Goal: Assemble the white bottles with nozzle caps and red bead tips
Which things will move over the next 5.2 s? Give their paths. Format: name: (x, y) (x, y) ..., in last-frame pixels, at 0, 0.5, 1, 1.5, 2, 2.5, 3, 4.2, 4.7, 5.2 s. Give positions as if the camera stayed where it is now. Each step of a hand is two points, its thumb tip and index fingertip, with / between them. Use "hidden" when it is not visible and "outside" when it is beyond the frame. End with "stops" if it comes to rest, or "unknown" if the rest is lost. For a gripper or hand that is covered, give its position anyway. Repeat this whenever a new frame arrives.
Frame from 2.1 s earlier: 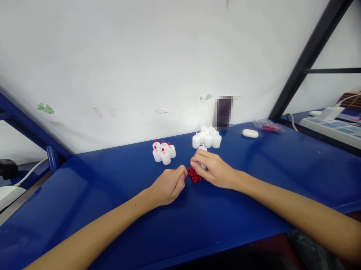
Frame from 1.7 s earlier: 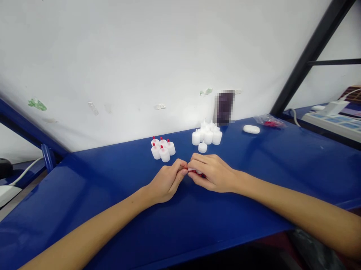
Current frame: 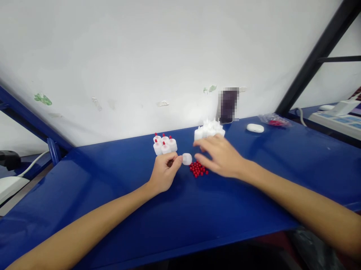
white nozzle cap: (187, 159) (177, 161) (177, 155) stops
white nozzle cap: (205, 144) (204, 144) (203, 143) (202, 146) (201, 148) (201, 154) (197, 160) (209, 162) (211, 160) (205, 160)
red bead tip: hidden hidden hidden hidden hidden hidden (192, 159) (200, 162) (199, 161) (198, 160)
left hand: (183, 157)/(172, 169) (180, 155)/(169, 162) (183, 161)/(181, 152) (186, 166)/(189, 166) (189, 168)/(188, 168) (189, 156)/(186, 159) (191, 161)/(190, 160) (194, 169)/(190, 178) stops
right hand: (197, 155)/(196, 149) (207, 144)/(208, 141) (202, 144)/(204, 140) (199, 150)/(200, 145) (199, 153)/(197, 146) (198, 158)/(195, 156) (196, 163)/(196, 166) (195, 165)/(199, 162) (198, 161)/(208, 166) (193, 163)/(200, 163)

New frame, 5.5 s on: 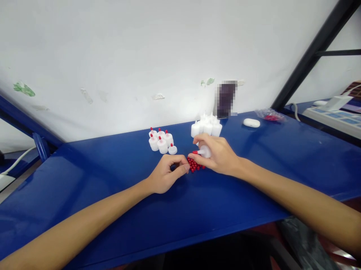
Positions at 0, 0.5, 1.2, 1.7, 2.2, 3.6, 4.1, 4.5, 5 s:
white nozzle cap: (204, 151) (205, 153) (206, 155) (208, 155) (209, 156) (173, 147) stops
white nozzle cap: (199, 142) (199, 142) (199, 142) (199, 142) (199, 142) (199, 142) (201, 141) (202, 132) (205, 144)
red bead tip: (195, 152) (196, 153) (198, 154) (199, 155) (202, 154) (171, 142) stops
left hand: (190, 165)/(186, 175) (191, 166)/(186, 175) (191, 166)/(187, 175) (191, 167)/(187, 176) (192, 167)/(187, 175) (170, 142)/(171, 139) (185, 166)/(187, 164) (186, 165)/(186, 164) (186, 155)/(185, 158)
right hand: (190, 155)/(194, 146) (189, 157)/(199, 156) (191, 164)/(201, 159) (192, 156)/(206, 160) (196, 154)/(210, 161) (201, 144)/(203, 141) (199, 142)/(202, 141) (199, 134)/(198, 140) (193, 147)/(199, 146)

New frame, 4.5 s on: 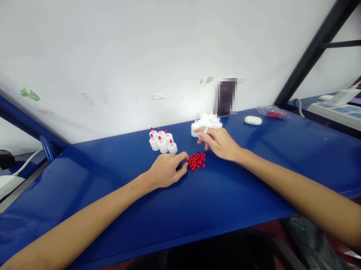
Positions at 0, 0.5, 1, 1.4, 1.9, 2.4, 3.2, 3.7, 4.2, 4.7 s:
white nozzle cap: (201, 131) (204, 143) (199, 145) (200, 150) (195, 147) (199, 149) (202, 144) (203, 139) (206, 142) (199, 145)
red bead tip: hidden hidden hidden (190, 151) (191, 152) (191, 152) (196, 147) (199, 145) (197, 147) (194, 149)
left hand: (186, 164)/(186, 163) (185, 155)/(184, 157) (187, 156)/(188, 154) (189, 155)/(192, 151) (189, 156)/(191, 153) (189, 156)/(192, 153) (189, 165)/(192, 167) (190, 170)/(190, 175) (191, 176)/(190, 179) (190, 163)/(194, 152)
right hand: (198, 133)/(198, 139) (192, 146)/(198, 145) (191, 149)/(191, 147) (191, 149)/(196, 153) (193, 154)/(188, 149) (192, 154)/(193, 153) (192, 149)/(198, 148) (194, 147)/(194, 136) (198, 148)/(201, 145) (192, 154)/(190, 147)

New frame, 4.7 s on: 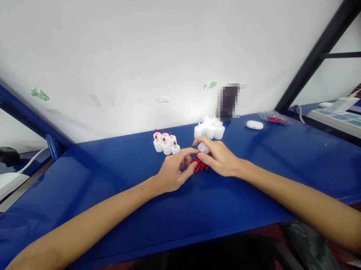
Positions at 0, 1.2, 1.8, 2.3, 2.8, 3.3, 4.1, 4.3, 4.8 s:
white nozzle cap: (203, 148) (176, 144) stops
white nozzle cap: (219, 129) (219, 128) (204, 141) (205, 145) (203, 143) (197, 155) (198, 156) (200, 155) (206, 160)
red bead tip: (199, 151) (175, 140) stops
red bead tip: hidden hidden hidden hidden (192, 158) (189, 154) (190, 156) (193, 157) (199, 162)
left hand: (194, 165)/(198, 154) (172, 137)/(175, 134) (188, 162)/(193, 157) (188, 162)/(192, 161) (190, 161)/(193, 159) (189, 158)/(190, 155) (189, 160)/(191, 157) (191, 162)/(193, 158) (194, 166)/(198, 159)
right hand: (196, 156)/(194, 149) (219, 125)/(221, 126) (206, 139)/(206, 139) (204, 148)/(203, 144) (203, 149)/(199, 138) (196, 160)/(190, 154) (196, 160)/(192, 158) (196, 161)/(193, 156) (196, 169)/(204, 165)

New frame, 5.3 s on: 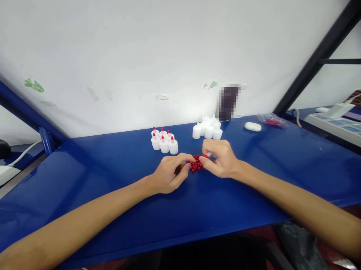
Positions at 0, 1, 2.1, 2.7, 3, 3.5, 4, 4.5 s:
white nozzle cap: (209, 154) hidden (155, 156) stops
white nozzle cap: (218, 132) (217, 131) (201, 149) (202, 144) (200, 145) (201, 133) (189, 154) (188, 158)
red bead tip: (205, 156) hidden (154, 151) stops
left hand: (188, 167)/(195, 164) (171, 157)/(162, 165) (185, 171)/(182, 169) (187, 166)/(190, 161) (186, 165)/(189, 161) (185, 158)/(184, 160) (178, 159)/(180, 156) (181, 161)/(183, 158)
right hand: (202, 157)/(210, 161) (221, 128)/(221, 126) (202, 142)/(205, 143) (203, 140)/(202, 141) (200, 148)/(201, 142) (202, 136)/(201, 141) (190, 162)/(189, 153) (188, 165)/(189, 155)

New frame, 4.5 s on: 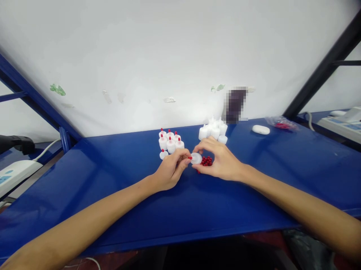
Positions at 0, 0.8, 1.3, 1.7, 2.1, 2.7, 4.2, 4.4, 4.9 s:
white nozzle cap: (196, 158) (198, 160) (196, 157) (196, 161) (194, 160) (195, 163) (165, 153) stops
white nozzle cap: (223, 140) (223, 140) (223, 140) (223, 140) (223, 140) (223, 140) (221, 140) (210, 144) (207, 150)
red bead tip: (190, 157) (191, 161) (193, 163) (194, 167) (194, 168) (195, 171) (164, 148) stops
left hand: (188, 162)/(190, 159) (188, 164)/(193, 162) (192, 167)/(193, 160) (195, 169)/(199, 157) (195, 172)/(196, 156) (196, 175)/(197, 163) (163, 145)/(164, 144) (179, 163)/(182, 162) (188, 171)/(198, 170)
right hand: (195, 166)/(196, 156) (196, 168)/(196, 157) (198, 162)/(190, 152) (194, 166)/(191, 156) (196, 172)/(187, 157) (195, 179)/(192, 167) (220, 132)/(220, 133) (211, 142)/(211, 143) (208, 149)/(206, 146)

